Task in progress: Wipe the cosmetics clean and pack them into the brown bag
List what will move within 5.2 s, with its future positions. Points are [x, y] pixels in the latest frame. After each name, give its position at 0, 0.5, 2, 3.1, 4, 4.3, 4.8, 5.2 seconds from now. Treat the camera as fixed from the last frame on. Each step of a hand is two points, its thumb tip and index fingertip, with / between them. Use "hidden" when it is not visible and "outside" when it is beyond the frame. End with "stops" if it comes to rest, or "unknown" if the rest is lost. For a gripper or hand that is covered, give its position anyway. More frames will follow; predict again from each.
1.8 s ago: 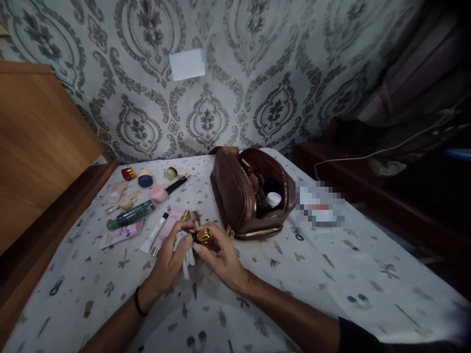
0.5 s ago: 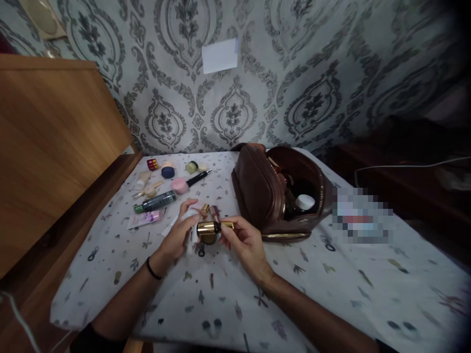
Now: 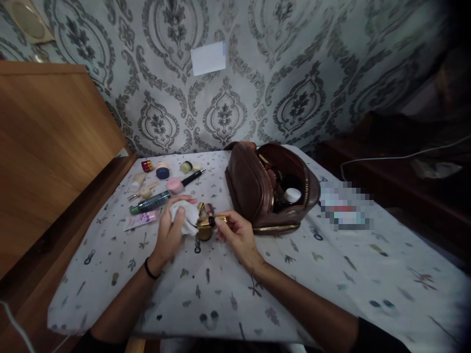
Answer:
gold and dark brown serum bottle: [211, 222] [212, 224] [209, 230] [210, 228] [211, 232] [205, 227] [202, 236] [208, 237]
white wiping cloth: [185, 217] [198, 223] [196, 222] [195, 221] [200, 221] [193, 227] [186, 229] [189, 221]
left hand: [188, 207]/[192, 201] [200, 214]/[204, 212] [203, 219]/[209, 211] [200, 215]/[203, 209] [205, 222]/[202, 201] [202, 217]/[204, 216] [198, 212]/[200, 221] [199, 217]/[202, 216]
right hand: [215, 219]/[215, 220] [211, 227]/[208, 223] [208, 232]/[208, 229] [201, 235]/[203, 232] [211, 223]/[211, 221] [205, 232]/[206, 228] [200, 242]/[198, 232] [207, 227]/[207, 230]

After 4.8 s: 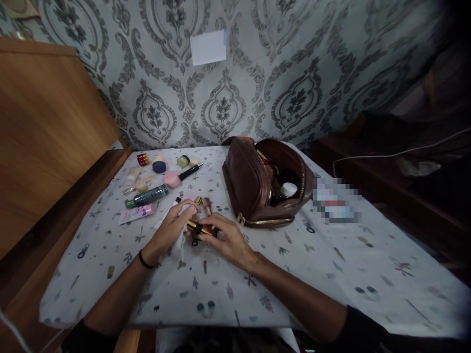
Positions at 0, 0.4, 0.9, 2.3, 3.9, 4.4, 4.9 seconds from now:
gold and dark brown serum bottle: [200, 228] [206, 230] [201, 225] [204, 222] [291, 178] [315, 178] [257, 243]
white wiping cloth: [184, 222] [188, 214] [182, 214] [198, 225] [203, 233] [205, 224] hidden
left hand: [197, 205]/[198, 214] [198, 209]/[200, 210] [195, 206]/[188, 218] [208, 229]/[208, 220] [219, 234]/[219, 238] [227, 227]/[224, 223] unknown
right hand: [198, 235]/[196, 225] [206, 219]/[205, 223] [201, 230]/[205, 222] [206, 227]/[205, 213] [290, 180]/[286, 179] [327, 179]/[331, 171] [270, 262]/[267, 248]

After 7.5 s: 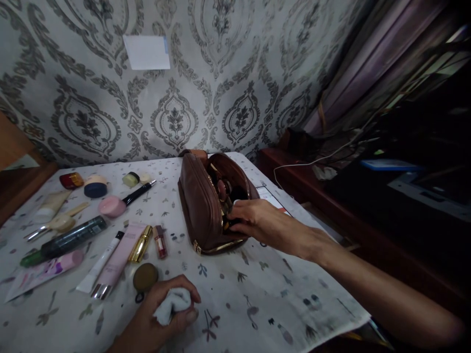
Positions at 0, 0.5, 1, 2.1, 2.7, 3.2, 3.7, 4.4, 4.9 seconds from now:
gold and dark brown serum bottle: [227, 223] [228, 225] [228, 223] [245, 212] [211, 299] [207, 325] [242, 209] [231, 221] [229, 224]
white wiping cloth: [172, 305] [174, 306] [178, 310] [181, 310] [177, 333] [194, 341] [194, 329] stops
left hand: [196, 310]/[194, 306] [197, 311]/[197, 308] [200, 318]/[199, 312] [202, 317]/[201, 312] [196, 325]/[200, 273] [211, 331]/[214, 339] [210, 332]/[220, 320] [207, 336]/[216, 322] [207, 341]/[215, 324]
right hand: [230, 225]/[233, 231] [234, 229]/[233, 236] [234, 227]/[232, 228] [252, 211]/[254, 207] [254, 311]/[245, 276] [208, 341]/[191, 326] [252, 205]/[250, 200] [234, 213]/[241, 227] [233, 224]/[248, 241]

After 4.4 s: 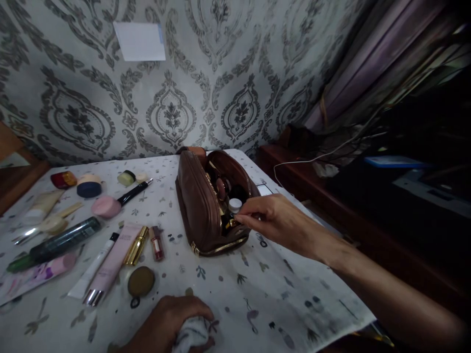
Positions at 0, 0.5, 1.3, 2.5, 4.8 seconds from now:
white wiping cloth: [193, 333] [193, 335] [184, 307] [241, 231] [207, 350]
left hand: [205, 343]/[215, 327] [205, 347]/[213, 328] [206, 289]/[217, 282] [230, 222]/[233, 223] [216, 342]/[213, 330]
right hand: [233, 214]/[241, 228] [232, 226]/[247, 244] [242, 208]/[236, 219] [249, 205]/[240, 213] [240, 234]/[229, 234]

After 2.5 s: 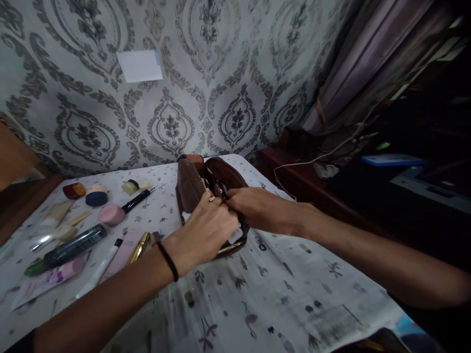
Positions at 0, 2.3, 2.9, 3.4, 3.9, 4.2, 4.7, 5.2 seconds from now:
white wiping cloth: [234, 234] [203, 352] [100, 246] [142, 248] [128, 242] [130, 258] [140, 269] [110, 269]
gold lipstick tube: [140, 247] [140, 247] [140, 247] [144, 239] [138, 237] [147, 244] [143, 256] [138, 282]
left hand: [223, 226]/[227, 226] [211, 343]/[210, 333] [117, 237]/[124, 247] [138, 254]/[141, 242] [137, 246]/[136, 225] [146, 255]/[143, 228] [150, 264]/[149, 238] [127, 248]/[121, 266]
right hand: [242, 209]/[234, 217] [232, 237]/[222, 237] [167, 291]/[181, 310] [161, 263]/[155, 264] [156, 263]/[154, 264] [141, 283]/[145, 267] [135, 296]/[148, 280] [133, 306]/[144, 288]

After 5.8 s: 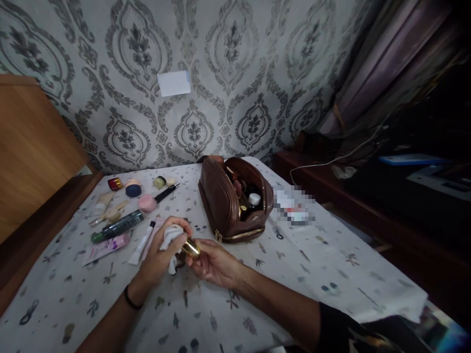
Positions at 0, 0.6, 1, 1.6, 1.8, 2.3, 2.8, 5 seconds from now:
white wiping cloth: [171, 243] [170, 246] [179, 247] [178, 245] [171, 245] [183, 252] [182, 249] [167, 235]
gold lipstick tube: [190, 248] [182, 248] [189, 252] [190, 254] [185, 248] [182, 227] [193, 233] [187, 242]
left hand: [185, 231]/[186, 230] [173, 219]/[183, 234] [185, 229]/[189, 219] [187, 232]/[184, 228] [176, 223]/[181, 232] [193, 238]/[191, 224] [190, 232]/[191, 246] [175, 221]/[170, 216]
right hand: [193, 239]/[188, 248] [185, 251]/[181, 247] [189, 243]/[187, 253] [190, 247]/[186, 244] [186, 259]/[185, 249] [194, 245]/[187, 246] [199, 234]/[194, 233] [184, 253]/[187, 242]

